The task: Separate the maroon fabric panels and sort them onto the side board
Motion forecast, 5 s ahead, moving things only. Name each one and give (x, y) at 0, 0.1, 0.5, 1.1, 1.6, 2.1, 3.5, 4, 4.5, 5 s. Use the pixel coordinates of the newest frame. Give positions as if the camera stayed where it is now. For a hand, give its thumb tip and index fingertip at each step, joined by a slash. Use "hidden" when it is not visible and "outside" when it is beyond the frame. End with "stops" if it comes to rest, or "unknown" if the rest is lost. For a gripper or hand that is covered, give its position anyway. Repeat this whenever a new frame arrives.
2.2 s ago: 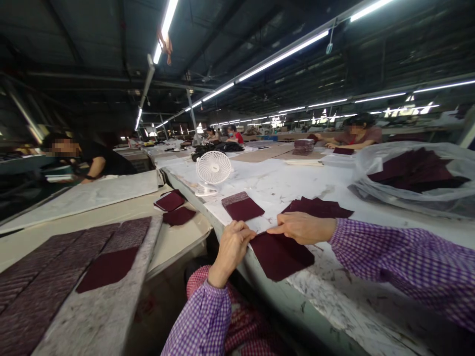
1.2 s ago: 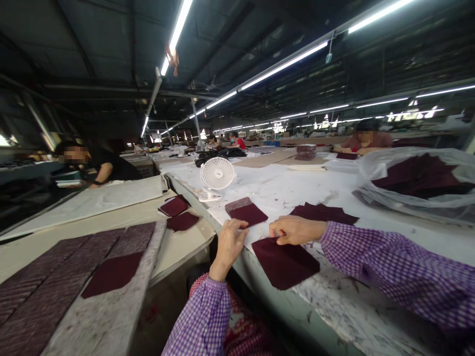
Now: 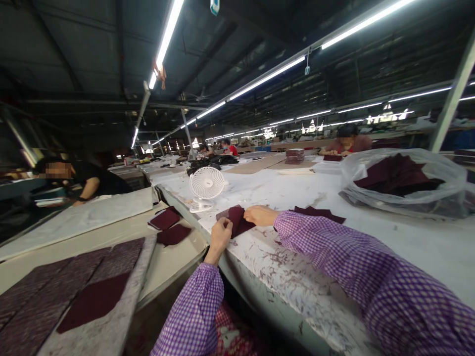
maroon fabric panel: (236, 219) (232, 218) (174, 222) (262, 245) (278, 265) (284, 269) (284, 272) (281, 270) (279, 270) (278, 261)
left hand: (232, 224)/(233, 225) (222, 222)/(224, 224) (171, 229)/(167, 230) (265, 272)/(271, 272) (247, 248)/(252, 249) (273, 242)/(276, 246) (268, 246)/(275, 248) (250, 249)/(257, 249) (245, 250)/(251, 253) (246, 236)/(242, 228)

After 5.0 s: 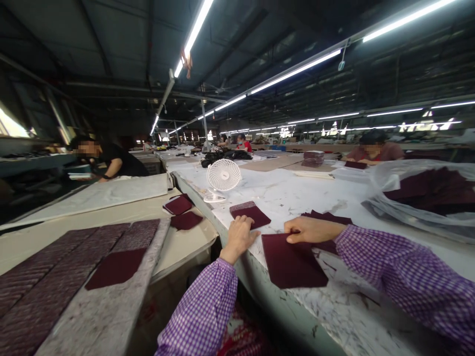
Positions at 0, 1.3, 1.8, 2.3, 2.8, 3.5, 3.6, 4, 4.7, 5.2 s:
maroon fabric panel: (292, 261) (337, 221) (337, 221) (337, 221) (337, 221) (337, 221) (337, 221) (337, 221) hidden hidden
maroon fabric panel: (251, 214) (238, 216) (237, 207) (253, 219) (254, 227) (255, 224) (257, 220) (296, 179) (332, 224) (332, 224)
maroon fabric panel: hidden hidden (254, 229) (270, 247) (275, 247) (275, 247) (275, 247) (265, 233) (283, 278) (296, 285)
left hand: (257, 232)/(255, 224) (229, 211)/(228, 213) (225, 208)/(224, 208) (242, 213)/(244, 213) (258, 240)/(262, 242) (263, 250)/(263, 245) (263, 249)/(261, 242) (262, 241)/(260, 241) (270, 255)/(265, 237) (277, 242)/(275, 238)
right hand: (288, 240)/(292, 240) (255, 221)/(253, 219) (253, 216)/(250, 199) (264, 224)/(258, 199) (257, 223)/(252, 221) (253, 215)/(255, 216) (254, 212)/(255, 212) (302, 168)/(304, 170) (289, 244)/(276, 220) (303, 260)/(285, 241)

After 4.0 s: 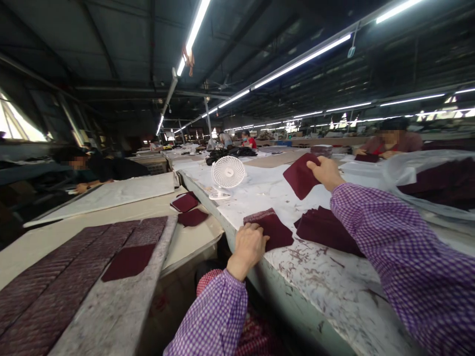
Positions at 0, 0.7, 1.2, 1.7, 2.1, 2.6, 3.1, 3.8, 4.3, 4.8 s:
maroon fabric panel: (302, 175) (341, 220) stops
maroon fabric panel: (270, 229) (289, 274) (304, 281) (305, 278) (305, 279) (307, 278) (311, 272) (314, 270) (312, 270) (310, 270)
left hand: (268, 237)/(265, 237) (275, 251)/(270, 233) (282, 238)/(281, 234) (295, 248)/(293, 235) (292, 243)/(296, 243) (295, 244)/(303, 247) (291, 240)/(303, 241) (293, 242)/(303, 247) (282, 242)/(289, 247) (278, 244)/(282, 248)
right hand: (309, 163)/(310, 165) (295, 241)/(282, 216) (310, 256)/(291, 238) (311, 249)/(295, 235) (325, 236)/(307, 229) (315, 241)/(309, 242) (311, 236)/(309, 240) (316, 235)/(315, 240) (316, 242)/(302, 245) (316, 245)/(292, 246)

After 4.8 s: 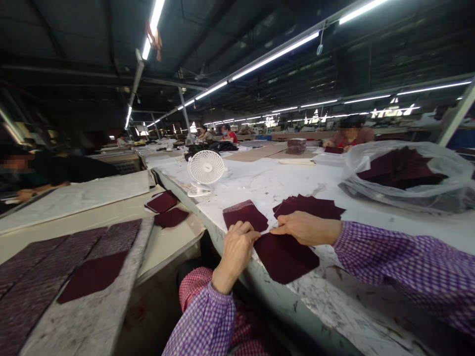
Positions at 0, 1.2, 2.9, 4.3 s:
maroon fabric panel: (286, 256) (285, 256) (311, 206) (311, 206)
maroon fabric panel: (246, 216) (246, 216) (199, 218) (282, 258)
left hand: (258, 235)/(263, 238) (245, 235)/(248, 229) (196, 210)/(193, 217) (268, 231)/(275, 231)
right hand: (292, 231)/(272, 235) (271, 237)/(263, 229) unknown

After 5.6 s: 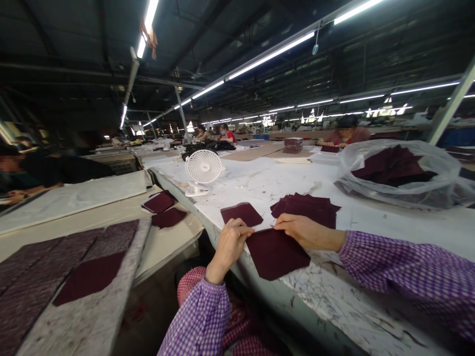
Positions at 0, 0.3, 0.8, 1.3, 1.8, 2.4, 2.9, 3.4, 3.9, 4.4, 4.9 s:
maroon fabric panel: (277, 252) (277, 252) (277, 252) (278, 253) (277, 241) (306, 206) stops
maroon fabric panel: (241, 215) (241, 215) (241, 215) (241, 215) (241, 215) (246, 213) (269, 236) (277, 255) stops
left hand: (251, 231)/(257, 233) (252, 231)/(258, 233) (245, 229)/(250, 229) (238, 231)/(245, 229) (247, 226)/(249, 224) (241, 220)/(243, 221) (252, 208)/(254, 209) (269, 224)/(269, 226) (261, 232)/(267, 230) (263, 225)/(266, 226) (259, 230)/(267, 232)
right hand: (286, 231)/(273, 233) (285, 231)/(269, 233) (277, 234)/(258, 234) (269, 233)/(251, 233) (274, 223)/(273, 222) (270, 194)/(270, 200) (278, 229)/(258, 211) (285, 243)/(264, 222) (282, 221)/(277, 225) (280, 224)/(280, 227) (279, 226)/(279, 229)

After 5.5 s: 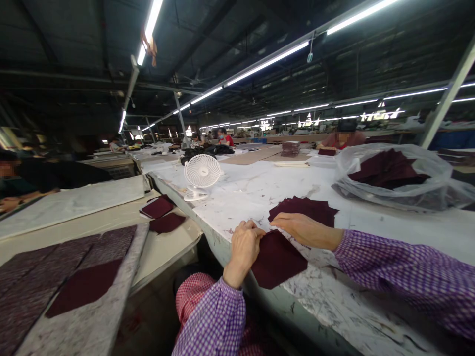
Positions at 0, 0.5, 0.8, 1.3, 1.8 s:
left hand: (261, 233)/(268, 237) (250, 238)/(256, 241) (251, 237)/(255, 243) (240, 238)/(243, 238) (240, 236)/(242, 238)

